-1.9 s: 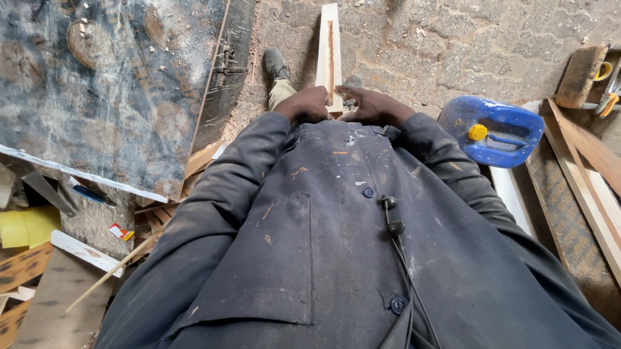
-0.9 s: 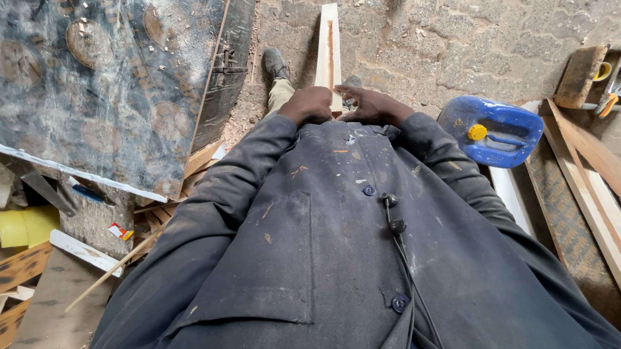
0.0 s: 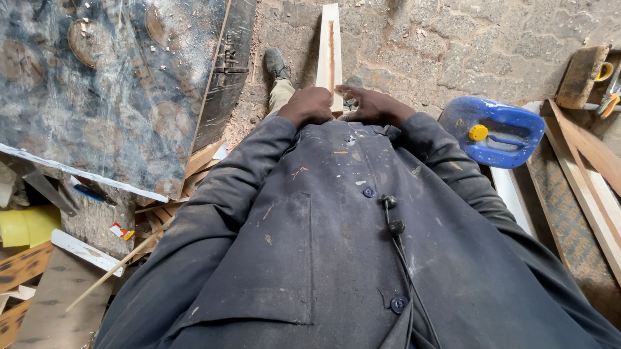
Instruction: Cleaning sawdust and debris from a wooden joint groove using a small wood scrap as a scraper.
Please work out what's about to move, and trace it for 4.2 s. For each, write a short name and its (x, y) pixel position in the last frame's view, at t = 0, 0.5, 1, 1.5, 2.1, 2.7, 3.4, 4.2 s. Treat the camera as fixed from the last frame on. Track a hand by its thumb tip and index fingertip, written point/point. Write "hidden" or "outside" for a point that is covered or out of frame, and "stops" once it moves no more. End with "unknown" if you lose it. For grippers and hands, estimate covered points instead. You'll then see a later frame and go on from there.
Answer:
pale wooden plank with a groove: (331, 57) (331, 57) (331, 57) (331, 56) (332, 48) (339, 41) (342, 45) (340, 50)
left hand: (335, 117)/(329, 111) (335, 118)/(329, 110) (335, 118)/(328, 114) (336, 118)/(327, 112) (338, 102)/(332, 90) (352, 78)/(340, 79) (362, 90)/(349, 86) (358, 107)/(341, 99)
right hand: (340, 121)/(338, 87) (340, 121)/(339, 87) (339, 121)/(339, 87) (341, 119)/(338, 87) (341, 101)/(346, 76) (358, 77)/(359, 68) (367, 82)/(366, 73) (362, 93)/(363, 82)

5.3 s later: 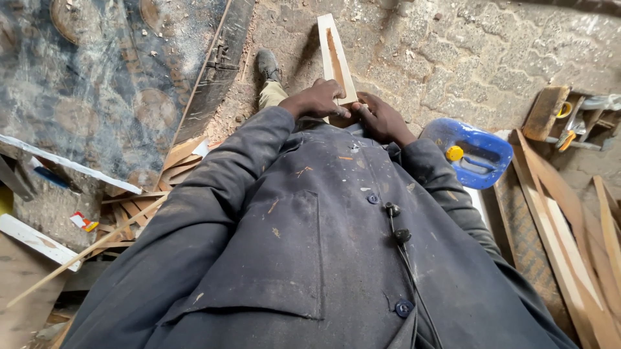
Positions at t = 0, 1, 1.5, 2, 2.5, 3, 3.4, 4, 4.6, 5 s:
left hand: (349, 118)/(341, 101) (341, 123)/(334, 104) (335, 127)/(325, 110) (343, 125)/(334, 109) (344, 126)/(337, 107) (344, 125)/(337, 97) (344, 126)/(337, 104) (343, 124)/(336, 104) (343, 126)/(337, 95) (341, 127)/(336, 97)
right hand: (356, 105)/(358, 93) (352, 111)/(355, 99) (345, 125)/(353, 101) stops

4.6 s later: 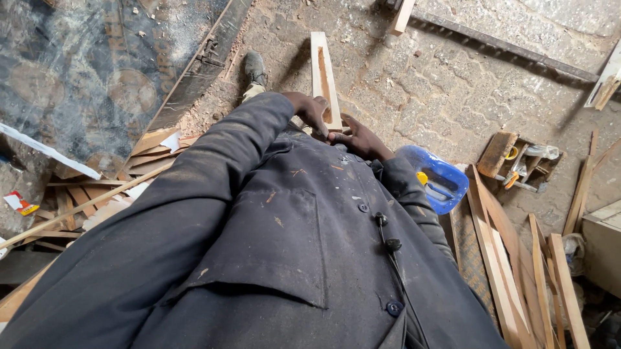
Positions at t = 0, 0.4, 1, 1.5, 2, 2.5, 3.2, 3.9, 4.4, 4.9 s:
left hand: (329, 138)/(325, 109) (327, 138)/(325, 110) (327, 137)/(322, 115) (329, 138)/(322, 119) stops

